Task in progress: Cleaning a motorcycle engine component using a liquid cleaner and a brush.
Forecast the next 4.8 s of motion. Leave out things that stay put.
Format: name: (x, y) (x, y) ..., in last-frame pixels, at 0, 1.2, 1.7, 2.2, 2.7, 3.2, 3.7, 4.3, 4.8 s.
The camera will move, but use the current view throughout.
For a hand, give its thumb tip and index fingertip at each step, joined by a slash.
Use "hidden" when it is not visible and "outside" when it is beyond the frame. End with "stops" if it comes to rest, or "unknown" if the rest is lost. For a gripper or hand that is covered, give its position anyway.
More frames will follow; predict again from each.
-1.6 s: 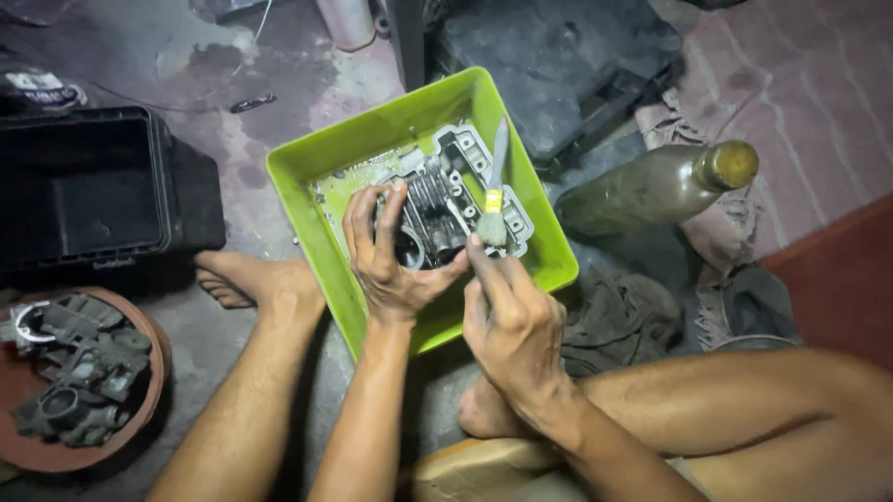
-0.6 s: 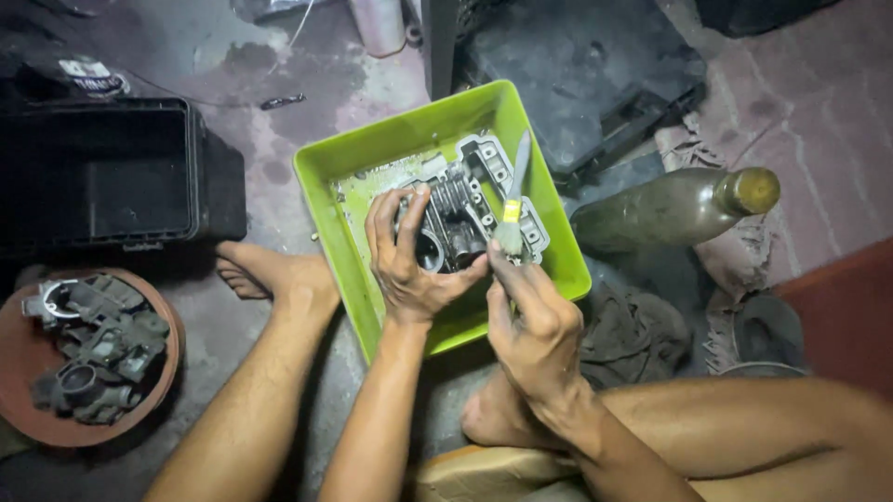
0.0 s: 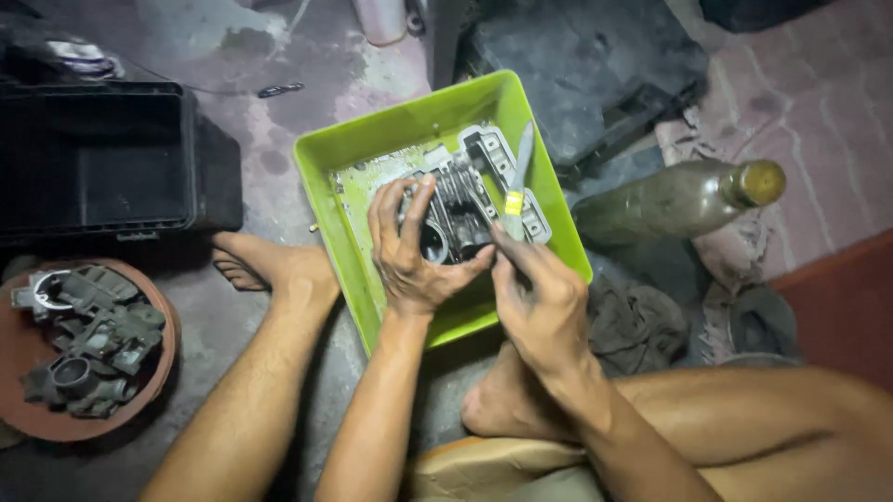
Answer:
green-handled screwdriver: (491, 223) (500, 232) (501, 244) (482, 228) (479, 224) (470, 217) (461, 187) (488, 228) (485, 218)
left hand: (499, 244)/(431, 179) (501, 246)/(435, 181) (501, 241)/(433, 179) (497, 244)/(431, 180) (492, 232)/(427, 175) (481, 222)/(424, 174) (479, 222)/(423, 176) (498, 234)/(427, 175) (499, 236)/(430, 175)
right hand: (503, 259)/(488, 236) (504, 243)/(496, 227) (507, 253)/(499, 234) (494, 244)/(479, 224) (494, 257)/(476, 230) (481, 255)/(467, 224) (476, 230)/(460, 200) (502, 238)/(486, 217) (497, 226)/(478, 207)

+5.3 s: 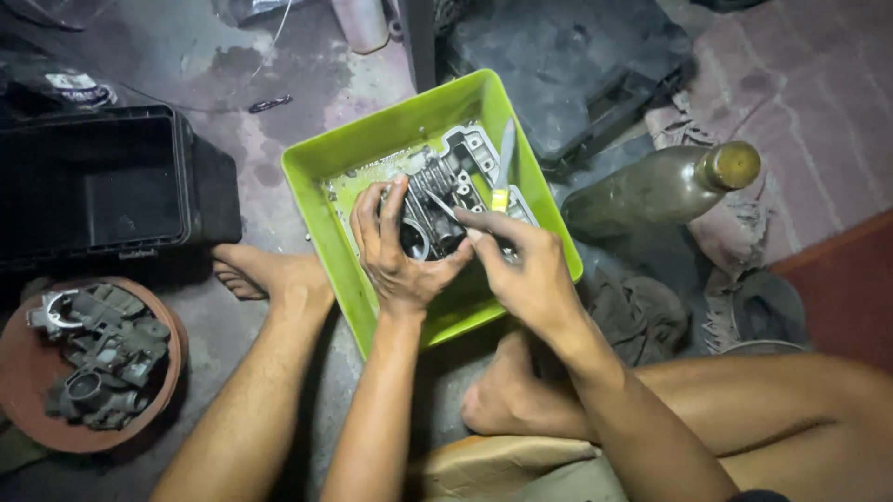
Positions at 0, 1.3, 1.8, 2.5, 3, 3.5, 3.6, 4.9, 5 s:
green-handled screwdriver: (459, 220) (435, 198) (444, 221) (452, 210) (449, 210) (446, 203) (446, 202) (462, 225) (460, 223)
left hand: (477, 232)/(404, 181) (466, 224)/(382, 176) (459, 222)/(382, 179) (469, 224)/(386, 175) (472, 228)/(387, 179) (473, 225)/(387, 179) (473, 225)/(387, 178) (474, 232)/(389, 182) (475, 233)/(389, 183)
right hand: (479, 234)/(456, 215) (457, 227)/(432, 207) (468, 253)/(444, 229) (480, 252)/(456, 226) (472, 236)/(449, 213) (470, 232)/(447, 209) (470, 231)/(447, 207) (488, 249)/(463, 227) (487, 246)/(462, 226)

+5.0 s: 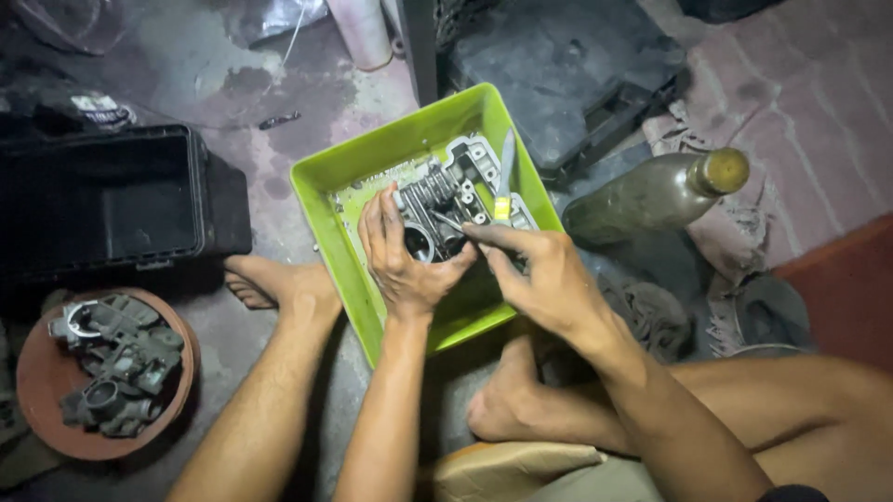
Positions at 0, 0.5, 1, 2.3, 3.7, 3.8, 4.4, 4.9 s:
green-handled screwdriver: (463, 229) (466, 218) (448, 211) (462, 229) (470, 244) (474, 247) (464, 243) (486, 246)
left hand: (477, 238)/(395, 192) (481, 236)/(392, 186) (476, 239)/(390, 186) (483, 243)/(391, 191) (484, 257)/(402, 197) stops
right hand: (489, 251)/(465, 231) (501, 252)/(477, 226) (482, 247)/(455, 222) (488, 238)/(468, 233) (494, 254)/(474, 244) (499, 253)/(479, 246) (491, 273)/(469, 255) (498, 255)/(478, 233)

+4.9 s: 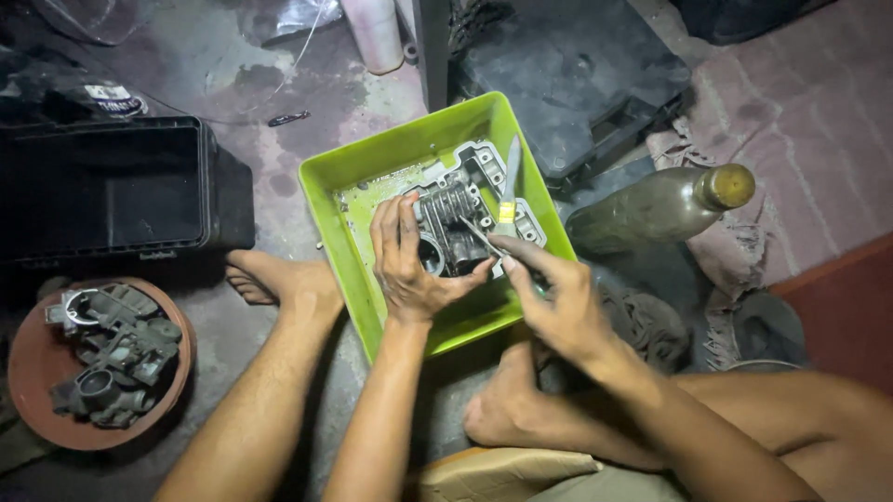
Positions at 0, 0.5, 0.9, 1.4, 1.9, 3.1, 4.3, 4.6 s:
green-handled screwdriver: (495, 251) (490, 253) (489, 235) (503, 252) (501, 257) (511, 238) (445, 242) (443, 275)
left hand: (494, 259)/(412, 198) (496, 260)/(413, 197) (497, 260)/(414, 196) (497, 259)/(416, 199) (496, 252)/(414, 196) (496, 251)/(414, 193) (481, 247)/(411, 189) (489, 250)/(406, 186)
right hand: (507, 260)/(488, 238) (511, 267)/(494, 252) (504, 260)/(487, 237) (516, 265)/(498, 248) (501, 253)/(488, 239) (518, 261)/(501, 242) (474, 266)/(457, 246) (473, 308)/(461, 280)

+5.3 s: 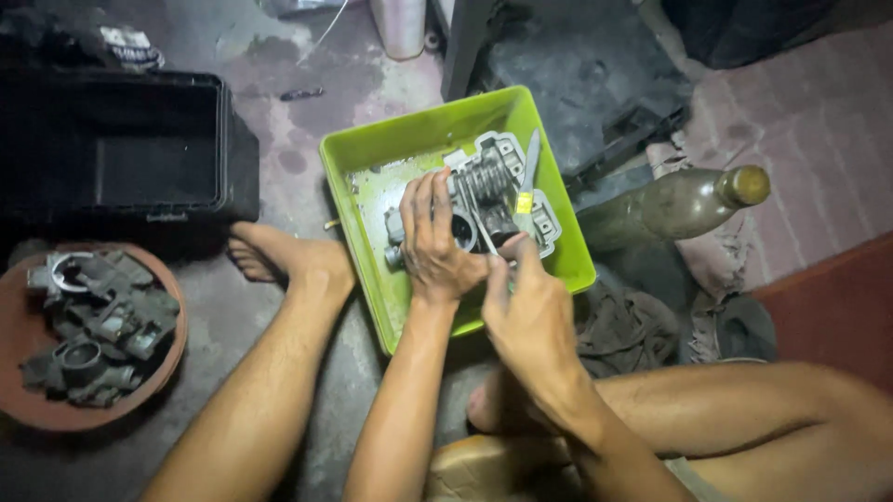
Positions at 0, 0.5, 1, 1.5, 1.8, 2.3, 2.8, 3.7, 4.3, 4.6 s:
green-handled screwdriver: (493, 251) (488, 235) (500, 248) (607, 250) (568, 243) (531, 246) stops
plastic bottle with yellow cap: (671, 206) (671, 206) (671, 206) (671, 206) (671, 206) (658, 195) (696, 235) (685, 168) (697, 200) (718, 173)
finned metal cylinder head: (466, 209) (466, 205) (470, 201) (477, 207) (481, 206) (483, 204) (465, 208) stops
right hand: (502, 267)/(503, 260) (496, 254)/(498, 243) (501, 267)/(503, 255) (596, 258)/(599, 242) (552, 260)/(555, 228) (613, 202)/(686, 198) (605, 281)/(608, 177) (647, 234)/(664, 146) (663, 263)/(665, 173) (676, 235)/(692, 145)

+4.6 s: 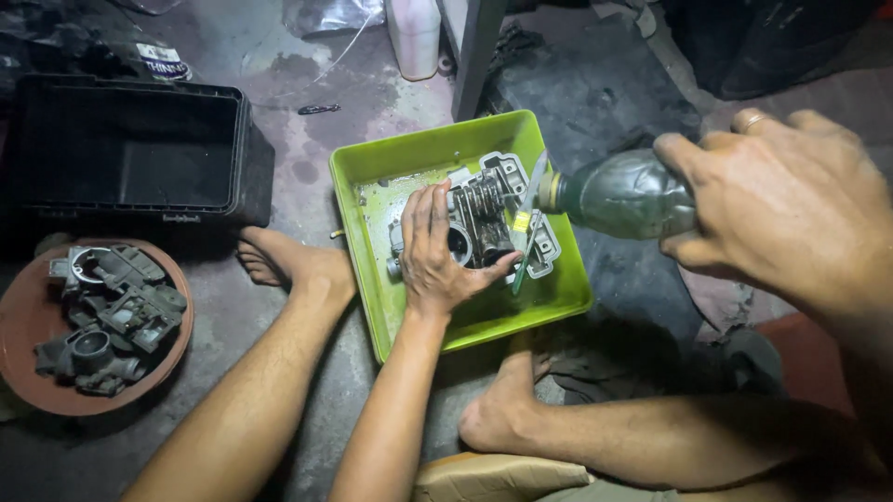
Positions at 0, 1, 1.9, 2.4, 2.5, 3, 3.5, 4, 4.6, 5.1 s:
plastic bottle with yellow cap: (705, 199) (728, 198) (709, 204) (702, 203) (705, 201) (709, 217) (727, 206) (727, 177) (724, 168) (751, 160)
left hand: (521, 252)/(442, 184) (522, 253)/(445, 184) (523, 253)/(445, 184) (523, 252)/(444, 184) (523, 252)/(445, 184) (523, 252)/(445, 183) (523, 252)/(445, 183) (525, 253)/(444, 183) (524, 252)/(456, 182) (524, 251)/(467, 186)
right hand: (664, 259)/(681, 172) (693, 246)/(720, 177) (667, 263)/(687, 183) (665, 263)/(679, 187) (665, 263)/(682, 186) (670, 293)/(678, 203) (688, 268)/(700, 193) (682, 245)/(709, 167) (676, 229)/(706, 156) (704, 216)/(738, 150)

